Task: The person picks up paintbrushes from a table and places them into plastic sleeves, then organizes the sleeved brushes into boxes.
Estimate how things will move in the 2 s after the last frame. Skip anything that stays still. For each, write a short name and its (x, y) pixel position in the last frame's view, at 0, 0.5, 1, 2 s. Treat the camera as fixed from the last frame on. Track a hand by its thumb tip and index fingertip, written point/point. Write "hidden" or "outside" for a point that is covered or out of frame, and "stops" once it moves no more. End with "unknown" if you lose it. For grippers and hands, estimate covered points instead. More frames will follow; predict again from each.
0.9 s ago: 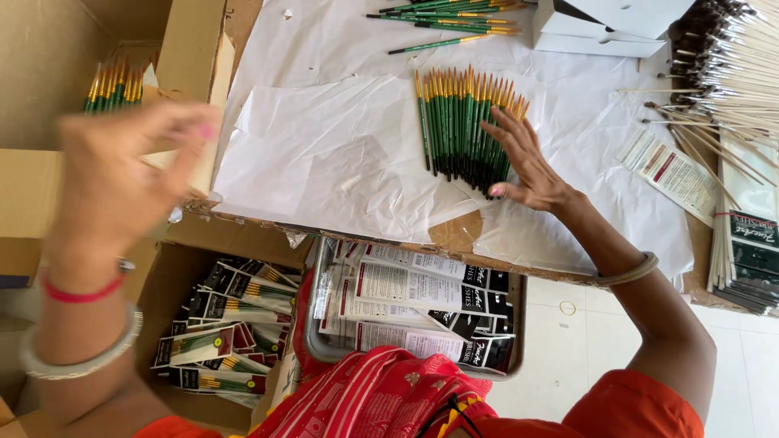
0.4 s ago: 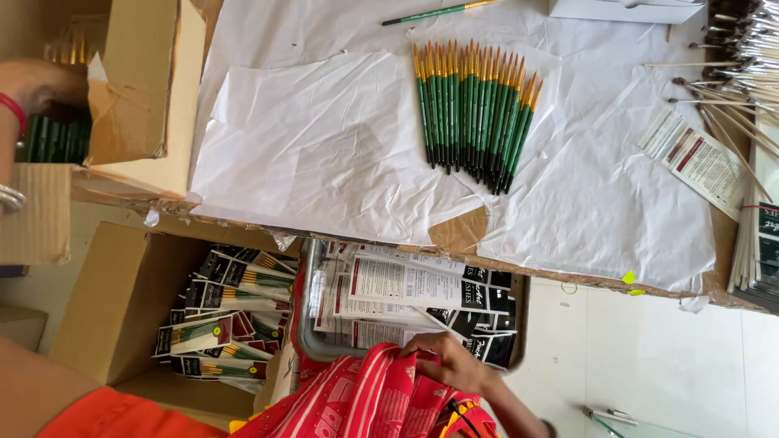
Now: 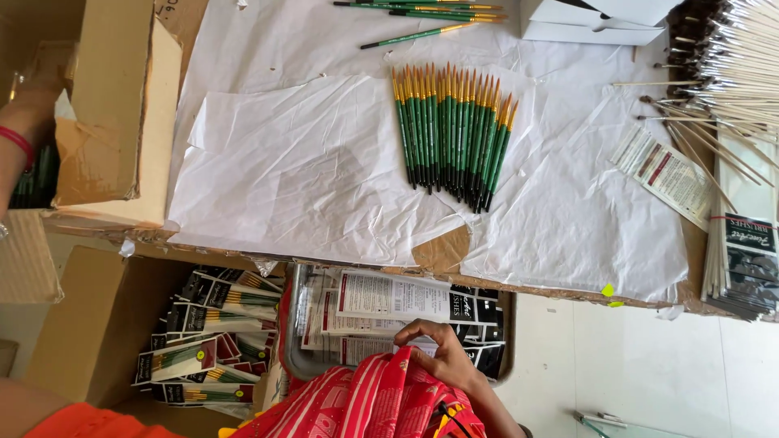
bunch of green paintbrushes: hidden hidden (288, 246) (627, 196)
right hand: (412, 354)/(400, 342) (427, 354)/(424, 341) (482, 270)/(504, 272) (597, 186)/(617, 175)

